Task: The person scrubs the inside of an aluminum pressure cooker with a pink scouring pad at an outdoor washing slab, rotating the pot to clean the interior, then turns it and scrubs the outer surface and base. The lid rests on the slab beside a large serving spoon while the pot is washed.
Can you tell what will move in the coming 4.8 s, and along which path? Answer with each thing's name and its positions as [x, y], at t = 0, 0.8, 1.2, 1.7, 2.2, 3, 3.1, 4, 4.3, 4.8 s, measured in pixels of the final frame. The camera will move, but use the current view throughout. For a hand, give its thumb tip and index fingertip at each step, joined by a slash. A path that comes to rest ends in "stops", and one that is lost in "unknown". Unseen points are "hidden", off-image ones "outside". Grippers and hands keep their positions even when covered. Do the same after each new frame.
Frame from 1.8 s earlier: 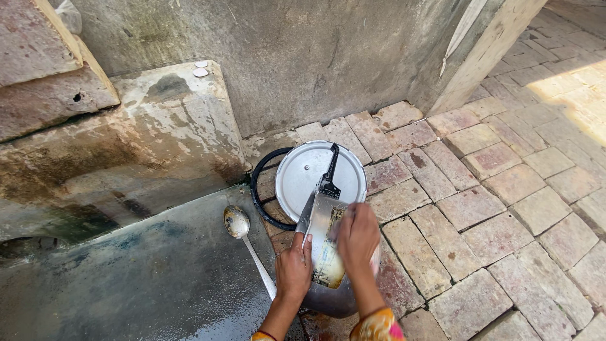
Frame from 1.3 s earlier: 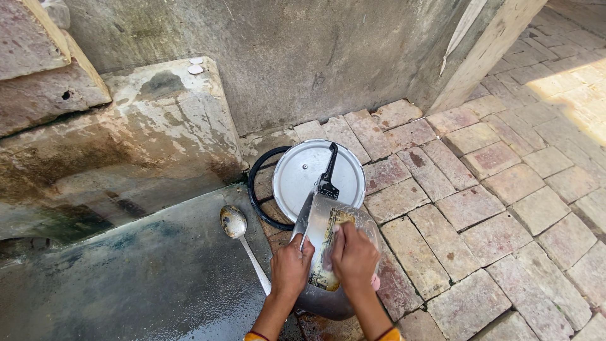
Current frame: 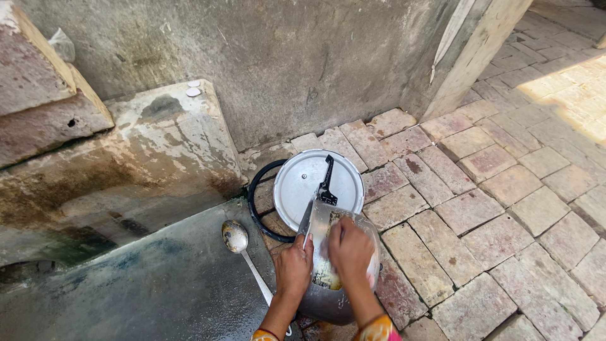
pink scouring pad: [335, 248] [337, 224] [347, 296] [343, 221] [337, 216] [334, 208] [339, 205] [337, 238] [346, 209] [333, 234]
right hand: [338, 226]/[340, 231] [339, 201]/[340, 207] [321, 266]/[324, 269] [344, 199]/[347, 206] [333, 212]/[345, 210] [330, 212]/[340, 207] [333, 204]/[342, 198] [339, 236]/[349, 236] [346, 212]/[354, 204] [333, 232]/[338, 226]

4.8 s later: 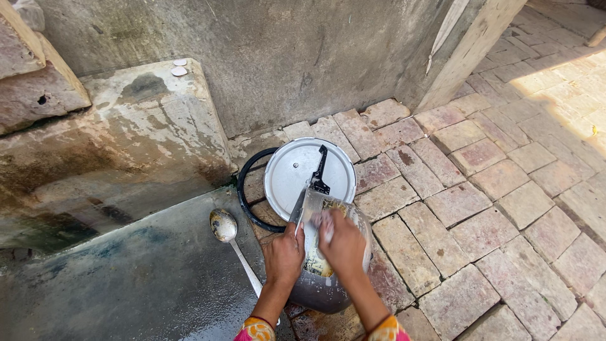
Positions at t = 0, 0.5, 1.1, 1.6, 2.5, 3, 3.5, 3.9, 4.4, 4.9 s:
pink scouring pad: [325, 224] [337, 231] [334, 200] [347, 189] [324, 211] [346, 199] [334, 228] [328, 219] [333, 220] [339, 221]
left hand: [299, 227]/[295, 233] [301, 225]/[296, 232] [301, 225]/[296, 233] [299, 226]/[295, 230] [298, 232]/[294, 236] [302, 225]/[296, 230] [302, 226]/[297, 233] [296, 226]/[300, 235] [282, 255]/[290, 271] [292, 224]/[296, 241]
right hand: [325, 221]/[329, 215] [334, 226]/[342, 218] [331, 208]/[341, 203] [342, 191]/[354, 175] [325, 208]/[332, 196] [343, 198]/[349, 188] [333, 223]/[338, 209] [326, 216]/[333, 202] [306, 193]/[308, 192] [338, 209]/[339, 203]

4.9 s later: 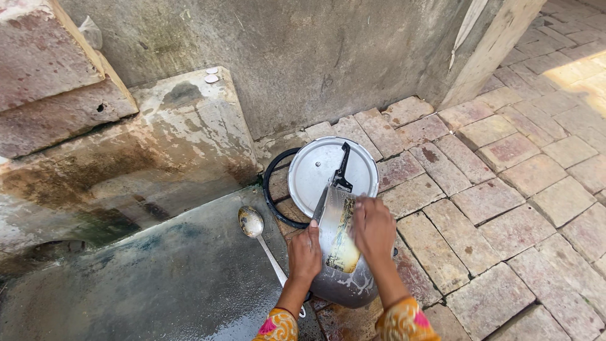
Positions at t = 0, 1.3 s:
pink scouring pad: [360, 220] [323, 256]
right hand: [359, 207]/[360, 202] [319, 286]/[325, 235]

